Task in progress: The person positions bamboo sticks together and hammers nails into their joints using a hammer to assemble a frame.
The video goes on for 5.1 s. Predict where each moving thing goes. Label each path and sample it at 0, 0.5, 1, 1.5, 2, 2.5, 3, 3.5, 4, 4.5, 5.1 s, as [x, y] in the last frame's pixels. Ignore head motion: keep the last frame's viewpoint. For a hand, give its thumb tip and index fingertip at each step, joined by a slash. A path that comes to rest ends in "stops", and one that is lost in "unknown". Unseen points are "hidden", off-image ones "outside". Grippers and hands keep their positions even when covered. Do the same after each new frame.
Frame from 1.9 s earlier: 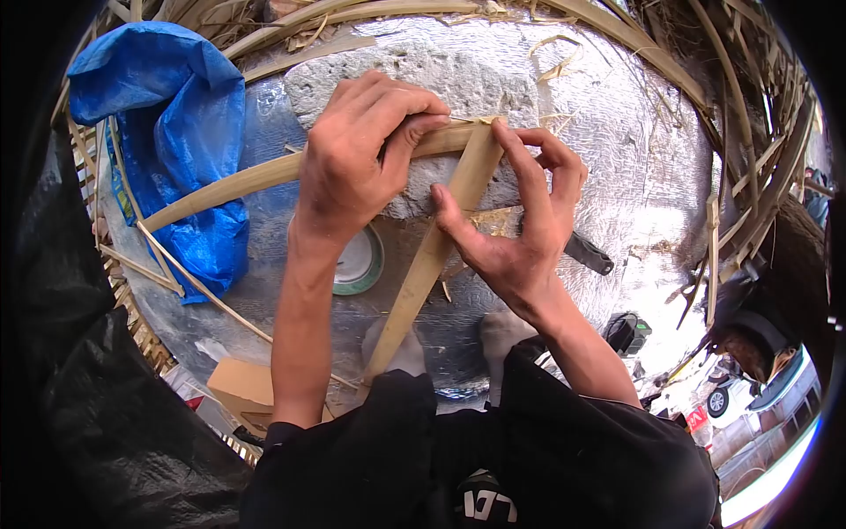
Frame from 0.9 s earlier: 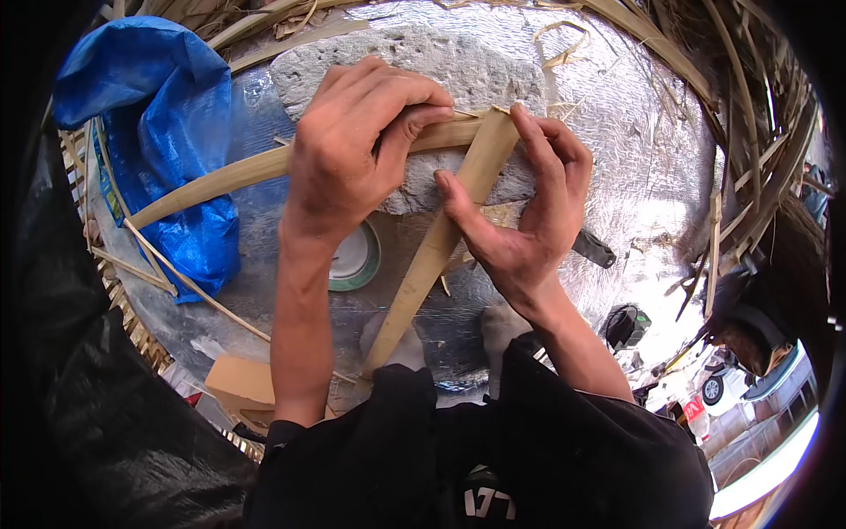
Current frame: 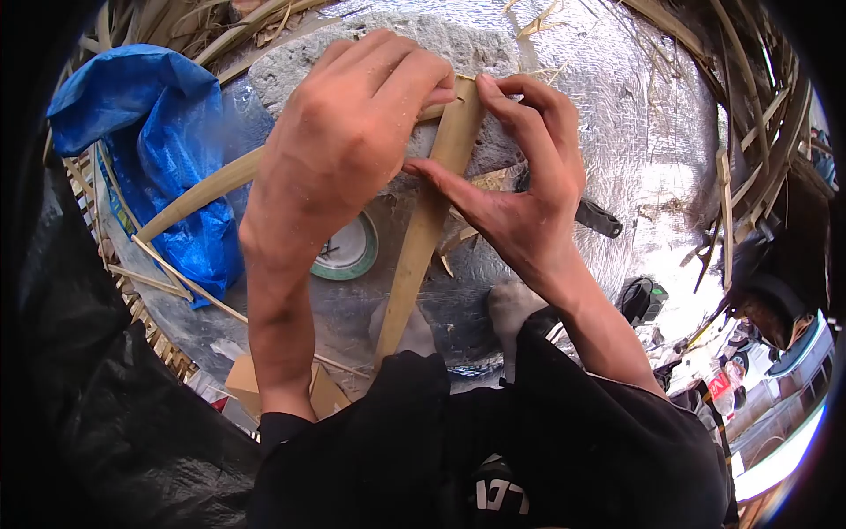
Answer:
triangular bamboo frame: [423, 231] [438, 242] [437, 245] [434, 245] [428, 249] [428, 263] [415, 279] [413, 283] [414, 278] [414, 273] [408, 285]
black claw hammer: [588, 214] [588, 214] [588, 214] [588, 214] [588, 214] [554, 177] [582, 114] [545, 105] [551, 103] [573, 101] [547, 98]
small nail: [457, 98] [471, 99] [470, 94] [472, 96] [475, 98] [477, 99] hidden hidden hidden hidden hidden
left hand: [431, 90]/[439, 76] [446, 103]/[463, 85] [452, 105]/[465, 92] [450, 87]/[474, 71] [446, 95]/[441, 95] [439, 88]/[415, 132] [453, 90]/[420, 104] [475, 95]/[434, 104] [455, 88]/[399, 108] [447, 82]/[396, 101] [443, 94]/[386, 108]
right hand: [431, 169]/[483, 85] [487, 133]/[496, 87] [486, 110]/[486, 83] [484, 101]/[486, 76] [497, 101]/[489, 78] [573, 218]/[596, 199] [608, 256]/[565, 239] [554, 210]/[540, 209] [547, 204]/[534, 213] [563, 213]/[541, 197] [544, 216]/[537, 215]

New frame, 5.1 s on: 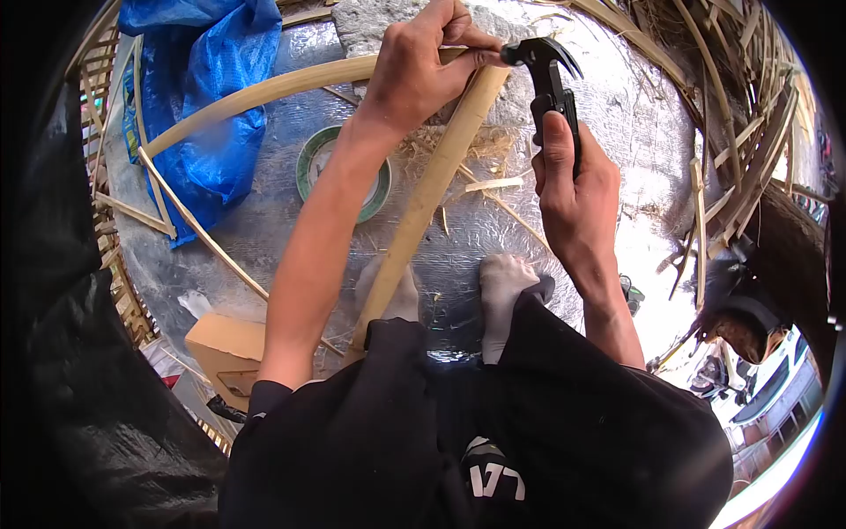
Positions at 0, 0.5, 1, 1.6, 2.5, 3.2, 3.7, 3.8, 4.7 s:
black claw hammer: [551, 98] [632, 105] [555, 93] [582, 92] [569, 94] [630, 112] [605, 104] [567, 96] [543, 92]
left hand: [489, 49]/[453, 42] [483, 48]/[450, 41] [499, 97]/[485, 28] [498, 82]/[484, 51] [495, 82]/[494, 47] [489, 110]/[493, 52] stops
right hand: [557, 122]/[545, 148] [625, 143]/[576, 145] [551, 119]/[538, 145] [558, 114]/[556, 144] [558, 122]/[552, 152] [611, 153]/[573, 143] [577, 134]/[567, 146] [561, 131]/[558, 148] [540, 121]/[544, 144]

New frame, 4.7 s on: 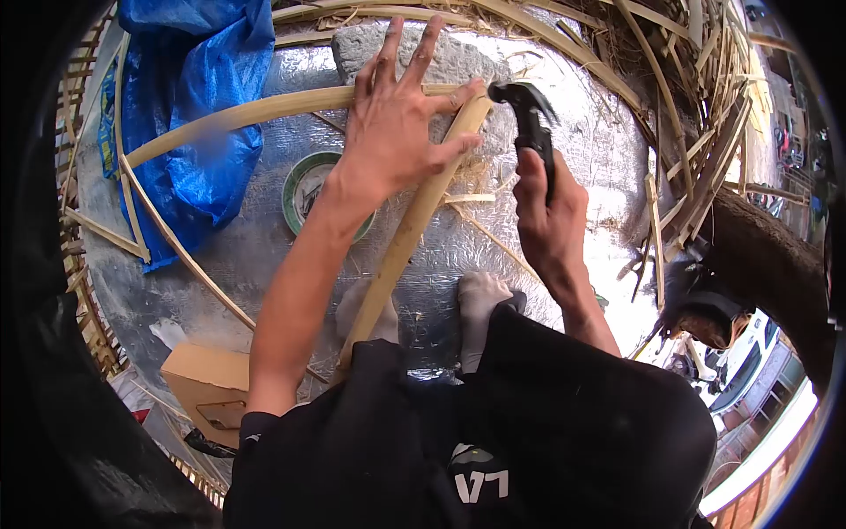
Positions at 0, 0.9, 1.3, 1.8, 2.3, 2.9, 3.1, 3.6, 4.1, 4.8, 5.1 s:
black claw hammer: [533, 130] [509, 136] [581, 148] [522, 134] [514, 134] [581, 147] [572, 140] [578, 142] [521, 124] [515, 126] [525, 125]
left hand: [480, 137]/[485, 89] [473, 151]/[478, 89] [472, 150]/[473, 86] [461, 142]/[455, 83] [469, 145]/[472, 86] [465, 141]/[460, 79] [465, 132]/[458, 69] [471, 151]/[464, 91] [471, 127]/[452, 44] [469, 133]/[420, 12] [469, 128]/[407, 10]
right hand: [527, 154]/[525, 172] [502, 161]/[515, 168] [540, 179]/[532, 181] [519, 151]/[519, 169] [514, 158]/[519, 167] [538, 157]/[536, 157] [537, 151]/[527, 157] [522, 151]/[525, 157] [526, 144]/[522, 160] [503, 146]/[516, 161] [520, 139]/[526, 164]

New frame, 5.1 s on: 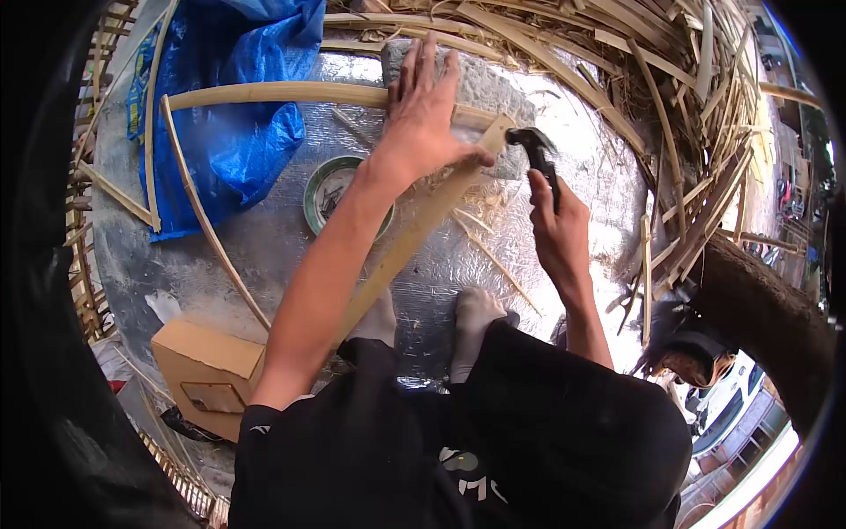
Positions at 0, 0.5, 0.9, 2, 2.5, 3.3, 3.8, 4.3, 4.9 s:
triangular bamboo frame: [414, 233] [423, 220] [419, 220] [418, 174] [385, 155] [397, 180] [445, 156] [466, 40] outside
black claw hammer: [539, 159] [581, 202] [527, 193] [540, 85] [434, 234] [459, 246] [535, 221] [575, 123] [571, 117]
left hand: [490, 155]/[453, 41] [227, 182]/[196, 207] [242, 184]/[223, 197] [108, 201]/[127, 211] [177, 186]/[183, 178] [147, 200]/[172, 190] [129, 254]/[139, 219] [314, 161]/[299, 148] [322, 165]/[307, 155]
right hand: [534, 171]/[535, 194] [568, 200]/[558, 231] [479, 196]/[475, 210] [536, 15]/[538, 31] [401, 267]/[409, 265] [407, 283]/[420, 273] [470, 241]/[480, 235] [526, 134]/[524, 126] [525, 127]/[532, 119]

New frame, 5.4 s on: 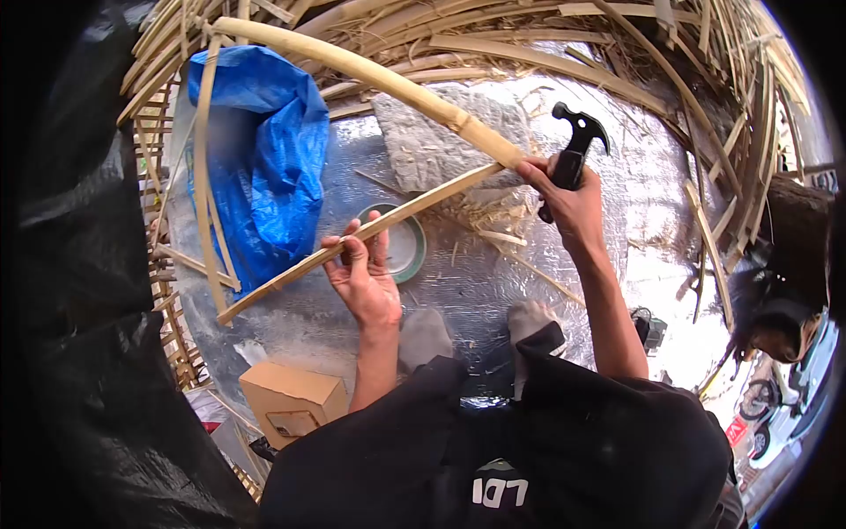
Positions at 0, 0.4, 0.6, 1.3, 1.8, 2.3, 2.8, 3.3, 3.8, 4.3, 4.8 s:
triangular bamboo frame: [370, 75] [344, 106] [348, 124] [369, 141] [370, 138] [372, 138] [368, 137] [377, 143] [378, 145] [367, 146] [345, 149]
black claw hammer: [571, 156] [554, 151] [555, 150] [541, 134] [549, 123] [545, 119] [550, 120] [544, 144] [542, 134] [538, 126] [530, 120]
left hand: [352, 240]/[339, 233] [344, 275]/[335, 269] [357, 288]/[350, 282] [440, 212]/[414, 210] [442, 197]/[433, 216] [442, 198]/[433, 219] [482, 182]/[468, 139] [453, 190]/[442, 191] [454, 189]/[443, 190] [479, 193]/[472, 153] [420, 206]/[402, 181]
right hand: [524, 166]/[535, 175] [510, 159]/[526, 174] [502, 161]/[513, 173] [497, 161]/[506, 151] [504, 147]/[507, 144] [499, 149]/[513, 142] [500, 153]/[514, 131] [501, 163]/[505, 147] [492, 156]/[506, 153] [490, 153]/[524, 155] [480, 153]/[518, 158]

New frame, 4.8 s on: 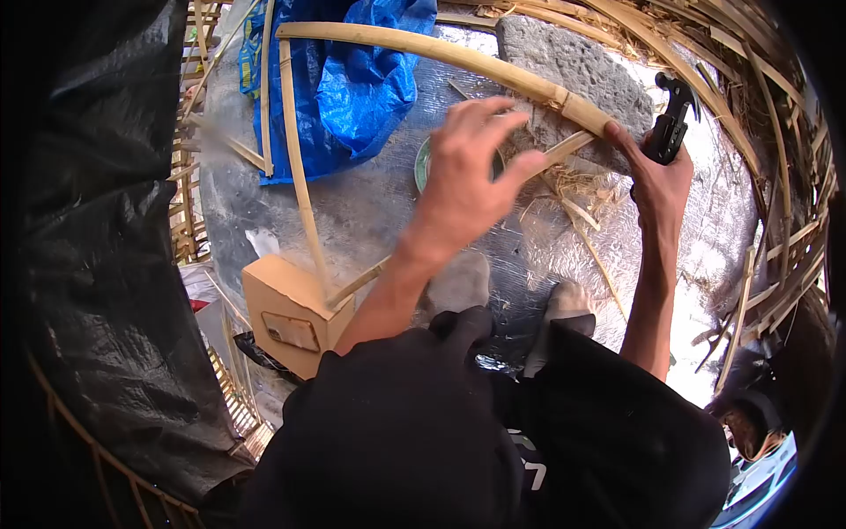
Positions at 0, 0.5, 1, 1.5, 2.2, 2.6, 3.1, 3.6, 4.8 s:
triangular bamboo frame: [456, 56] [461, 57] [482, 63] [502, 66] [510, 70] [512, 72] [508, 72] [506, 72] [485, 64]
black claw hammer: [669, 122] [670, 123] [669, 127] [670, 125] [671, 129] [672, 130] [671, 135] [670, 137] [641, 163]
small nail: hidden hidden [474, 159] [465, 154] [628, 127] [624, 126] [622, 125] [622, 126] [618, 116]
left hand: [538, 155]/[525, 119] [437, 166]/[439, 159] [465, 170]/[466, 163] [456, 160]/[458, 150] [619, 122]/[622, 117] [611, 116]/[618, 113] [607, 118]/[617, 115] [610, 120]/[626, 114] [613, 132]/[616, 100]
right hand: [609, 126]/[638, 149] [610, 127]/[640, 154] [613, 130]/[641, 153] [616, 133]/[644, 153] [620, 138]/[642, 154] [620, 137]/[643, 155] [621, 136]/[641, 155] [621, 133]/[640, 153] [653, 169]/[625, 205]

